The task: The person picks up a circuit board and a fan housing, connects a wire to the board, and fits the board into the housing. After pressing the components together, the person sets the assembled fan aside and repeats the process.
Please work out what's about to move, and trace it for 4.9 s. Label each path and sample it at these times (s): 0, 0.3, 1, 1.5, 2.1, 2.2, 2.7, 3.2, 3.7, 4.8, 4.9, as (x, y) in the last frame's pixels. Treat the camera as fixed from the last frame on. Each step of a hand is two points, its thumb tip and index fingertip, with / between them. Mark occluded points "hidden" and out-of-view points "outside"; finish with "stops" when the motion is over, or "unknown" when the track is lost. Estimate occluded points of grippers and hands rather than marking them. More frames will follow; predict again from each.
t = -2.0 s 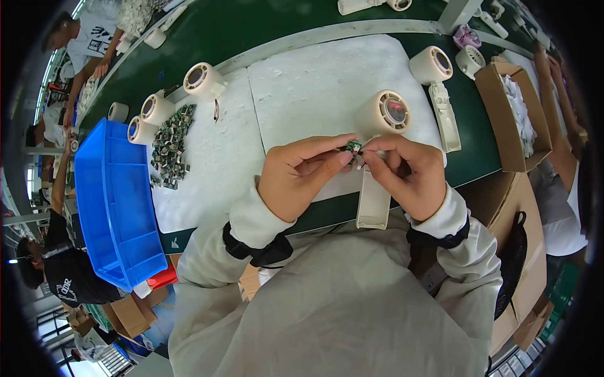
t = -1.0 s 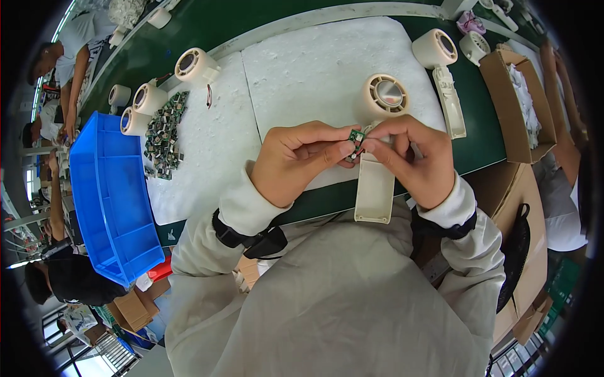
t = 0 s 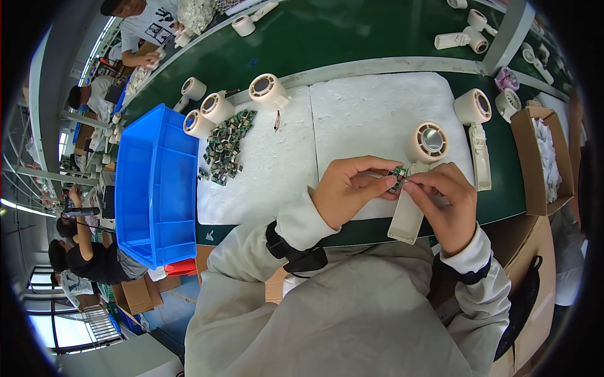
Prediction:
cream fan housing: (420, 168) (420, 169) (417, 164) (427, 165) (436, 173) (430, 133) (431, 17) stops
small green circuit board: (397, 178) (398, 178) (399, 174) (418, 175) (413, 169) (411, 118) (418, 15) stops
pair of cream fan housings: (208, 115) (208, 115) (208, 115) (208, 115) (208, 115) (208, 115) (214, 108) (220, 102) (217, 77) (144, 87) (145, 82)
left hand: (391, 184)/(400, 168) (388, 181)/(399, 166) (382, 186)/(396, 167) (396, 192)/(416, 168) (413, 205)/(421, 150) (417, 146)/(417, 116) (344, 32)/(334, 20) (235, 110)/(218, 94) (239, 81)/(219, 66) (170, 67)/(160, 65) (206, 60)/(191, 63)
right hand: (412, 193)/(414, 182) (416, 184)/(418, 174) (407, 186)/(408, 176) (419, 187)/(419, 181) (426, 177)/(429, 165) (437, 172)/(444, 154) (397, 203)/(396, 181) (396, 208)/(395, 186) (401, 210)/(397, 186) (391, 241)/(406, 214) (392, 239)/(408, 213)

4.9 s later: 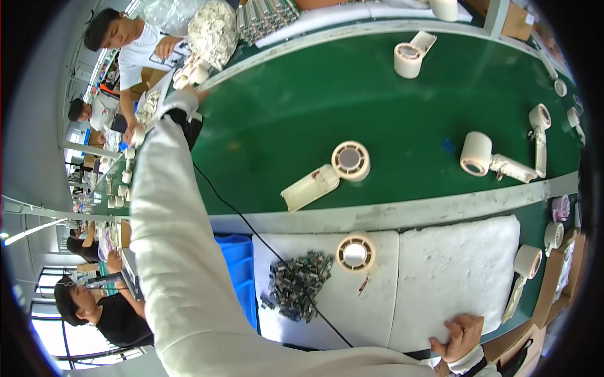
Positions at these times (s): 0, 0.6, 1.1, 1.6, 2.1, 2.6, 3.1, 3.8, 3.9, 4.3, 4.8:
pair of cream fan housings: (134, 125) (149, 125) hidden hidden hidden hidden hidden hidden hidden hidden hidden
cream fan housing: (358, 261) (352, 263) (153, 103) hidden hidden hidden hidden hidden hidden hidden hidden
cream fan housing: (330, 174) (330, 174) (330, 174) (330, 174) (390, 162) (460, 350) (446, 359) outside outside (448, 370) (448, 373)
small bunch of green circuit boards: hidden hidden hidden hidden hidden hidden hidden hidden hidden (288, 306) (336, 329)
left hand: (211, 90)/(192, 93) (331, 275)/(371, 250) (167, 100)/(162, 97) (270, 82)/(264, 85) (366, 175)/(345, 142) (424, 324)/(415, 306) (417, 324)/(405, 319) unknown
right hand: (431, 339)/(449, 324) (434, 334)/(451, 319) (429, 334)/(446, 321) (431, 333)/(448, 321) (429, 329)/(444, 319) (437, 335)/(442, 323) (434, 323)/(430, 315) (437, 326)/(431, 320) (437, 325)/(431, 318) (434, 328)/(432, 320) (429, 337)/(430, 330)

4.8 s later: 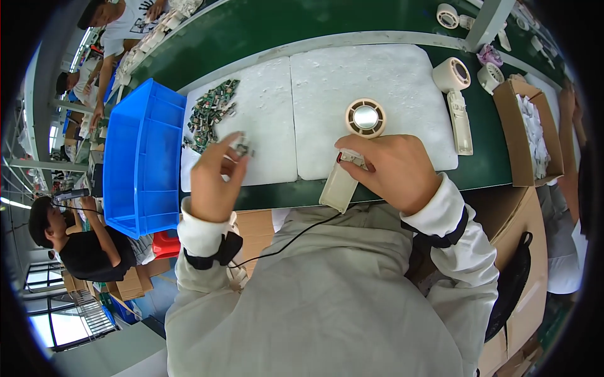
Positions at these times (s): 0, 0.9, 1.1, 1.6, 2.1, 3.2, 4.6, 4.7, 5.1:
small bunch of green circuit boards: (242, 148) (292, 144) stops
left hand: (246, 161)/(241, 139) (337, 166)/(325, 157) (336, 161)/(326, 157) (318, 163)/(309, 155) (320, 161)/(312, 156) (334, 164)/(325, 163) (324, 158)/(313, 147) (331, 123)/(321, 108) (378, 124)/(373, 121)
right hand: (348, 163)/(343, 147) (350, 149)/(339, 137) (349, 151)/(337, 138) (340, 158)/(335, 146) (341, 163)/(336, 152) (342, 153)/(338, 143) (348, 164)/(339, 152) (355, 169)/(345, 155) (380, 172)/(383, 165)

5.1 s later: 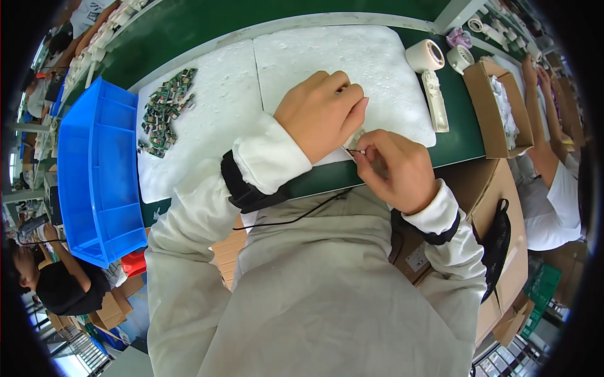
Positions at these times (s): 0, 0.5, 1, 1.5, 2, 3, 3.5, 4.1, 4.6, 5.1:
cream fan housing: (356, 137) (406, 111) (418, 108) (413, 124) (356, 143) outside outside hidden hidden hidden
cream fan housing: (429, 77) (429, 77) (429, 77) (429, 77) (429, 77) (429, 77) (429, 77) (429, 77) (415, 89) (414, 98)
left hand: (359, 109)/(353, 105) (353, 128)/(348, 119) (346, 124)/(346, 116) (347, 125)/(344, 112) (314, 172)/(296, 165) outside outside outside (424, 86)/(423, 62) (390, 118)/(366, 106)
right hand: (362, 158)/(366, 151) (354, 170)/(367, 172) (349, 170)/(361, 172) (346, 172)/(371, 168) (338, 195)/(341, 175) (371, 150)/(371, 141) (378, 162)/(380, 146) (381, 160)/(382, 146) (395, 150)/(396, 143) (409, 120)/(408, 107)

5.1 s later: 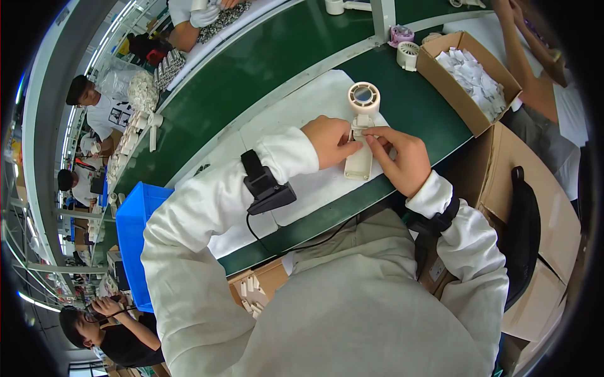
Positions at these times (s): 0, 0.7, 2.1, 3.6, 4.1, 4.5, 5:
cream fan housing: (362, 124) (354, 155) (357, 159) (355, 165) (359, 160) (362, 162) (362, 172)
small green circuit board: hidden hidden hidden (315, 162) (331, 164) (336, 170) (344, 191)
left hand: (360, 149)/(339, 147) (331, 170)/(319, 168) (242, 185)/(238, 179) (308, 161)/(306, 149) (327, 173)/(330, 156) (329, 180)/(334, 160) (333, 196)/(342, 181)
right hand: (372, 144)/(368, 133) (346, 166)/(342, 158) (354, 173)/(351, 167) (348, 179)/(346, 172) (350, 171)/(347, 164) (353, 174)/(349, 166) (356, 187)/(353, 180)

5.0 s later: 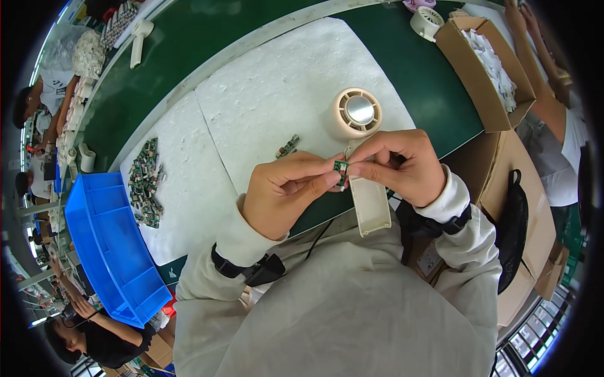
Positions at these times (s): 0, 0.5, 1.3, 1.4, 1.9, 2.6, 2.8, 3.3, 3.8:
cream fan housing: (362, 149) (362, 129) (357, 116) (360, 115) (358, 125) (370, 135) (373, 138) (349, 46) outside
small bunch of green circuit boards: (289, 147) (289, 147) (289, 147) (289, 147) (289, 147) (289, 147) (289, 147) (302, 146) (240, 163)
small green circuit board: (341, 173) (341, 146) (337, 131) (342, 130) (342, 143) (350, 142) hidden hidden hidden
left hand: (326, 180)/(339, 160) (327, 160)/(333, 144) (333, 136)/(336, 122) (333, 140)/(334, 126) (330, 154)/(334, 135) (340, 167)/(340, 140) (345, 172)/(344, 143) (309, 157)/(310, 142) (259, 170)/(251, 158)
right hand: (356, 169)/(352, 160) (350, 176)/(347, 161) (352, 136)/(351, 122) (358, 141)/(350, 127) (356, 142)/(363, 122) (357, 159)/(371, 160) (361, 160)/(370, 145) (345, 41)/(332, 14) unknown

